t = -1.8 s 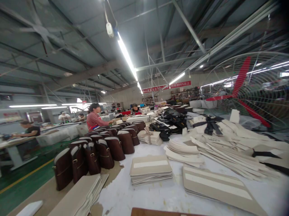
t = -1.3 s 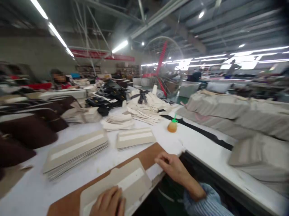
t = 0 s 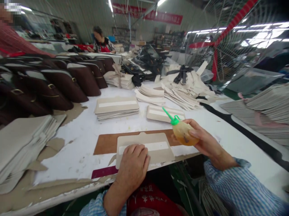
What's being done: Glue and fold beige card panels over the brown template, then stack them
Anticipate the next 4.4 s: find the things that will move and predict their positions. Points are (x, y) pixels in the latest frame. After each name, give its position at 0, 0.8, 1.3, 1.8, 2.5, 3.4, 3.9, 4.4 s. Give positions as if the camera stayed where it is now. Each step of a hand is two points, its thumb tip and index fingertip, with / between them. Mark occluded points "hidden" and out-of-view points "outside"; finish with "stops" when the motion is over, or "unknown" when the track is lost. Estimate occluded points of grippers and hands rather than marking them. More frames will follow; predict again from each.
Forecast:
glue bottle with green nozzle: (184, 133) (141, 135) (135, 134) (132, 135) (135, 131) (139, 129) (143, 128) (156, 126)
right hand: (187, 131)/(183, 126) (141, 140)/(142, 130) (134, 138)/(137, 131) (137, 136)/(134, 136) (139, 134)/(137, 133) (143, 132)/(139, 130) (145, 133)/(142, 129) (156, 132)/(156, 126)

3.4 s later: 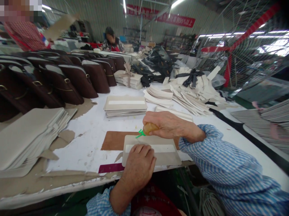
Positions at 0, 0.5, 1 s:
glue bottle with green nozzle: (150, 128) (153, 128) (166, 127)
right hand: (152, 132)/(148, 130) (154, 133)/(151, 129) (166, 133)/(165, 128)

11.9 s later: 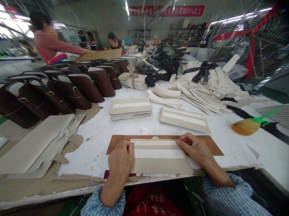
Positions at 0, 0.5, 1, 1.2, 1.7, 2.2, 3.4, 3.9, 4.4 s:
left hand: (130, 144)/(131, 149) (131, 144)/(129, 146) (131, 143)/(131, 142) (130, 142)/(130, 142) (129, 143)/(128, 141) (130, 142)/(128, 141) (153, 158)/(150, 148) (152, 157)/(151, 147) (146, 156)/(144, 146)
right hand: (177, 140)/(181, 142) (177, 141)/(181, 143) (177, 141)/(181, 143) (177, 141)/(180, 142) (176, 141)/(180, 143) (176, 141)/(178, 145) (166, 146)/(164, 147) (166, 146)/(164, 147) (193, 143)/(191, 148)

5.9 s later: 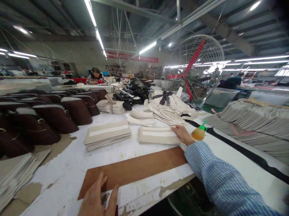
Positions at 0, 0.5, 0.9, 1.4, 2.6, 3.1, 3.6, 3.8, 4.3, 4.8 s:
glue bottle with green nozzle: (198, 134) (198, 134) (198, 134) (198, 134) (198, 134) (198, 134) (196, 130) (184, 139) (153, 156) (135, 161)
beige card panel: (108, 131) (108, 131) (108, 131) (107, 129) (139, 177) (141, 182) stops
left hand: (113, 188)/(104, 174) (114, 189)/(106, 176) (115, 189)/(107, 176) (115, 187)/(107, 175) (139, 189)/(136, 177) (137, 191)/(136, 177) (138, 192)/(137, 178) (138, 190)/(138, 178) (139, 191)/(139, 179) (140, 192)/(140, 180)
right hand: (169, 127)/(170, 129) (151, 133)/(149, 131) (134, 133)/(129, 133) (129, 127)/(125, 128) (173, 186)/(172, 186) (202, 132)/(211, 128) (191, 130)/(195, 127) (181, 144)/(180, 137) (150, 163)/(151, 148) (132, 166)/(133, 154)

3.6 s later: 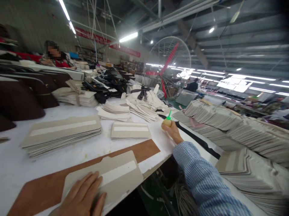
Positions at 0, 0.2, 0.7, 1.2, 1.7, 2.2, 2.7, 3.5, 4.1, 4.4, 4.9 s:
glue bottle with green nozzle: (167, 124) (156, 133) (118, 155) (95, 164) (81, 167) (79, 171) (79, 168) (94, 160) (98, 157) (112, 152) (102, 155)
right hand: (163, 124)/(167, 121) (153, 138)/(153, 130) (119, 161)/(122, 144) (97, 168)/(100, 153) (83, 173)/(85, 164) (84, 170)/(85, 168) (85, 168)/(82, 166) (96, 164)/(95, 158) (101, 162)/(101, 156) (115, 155)/(114, 150) (102, 161)/(100, 155)

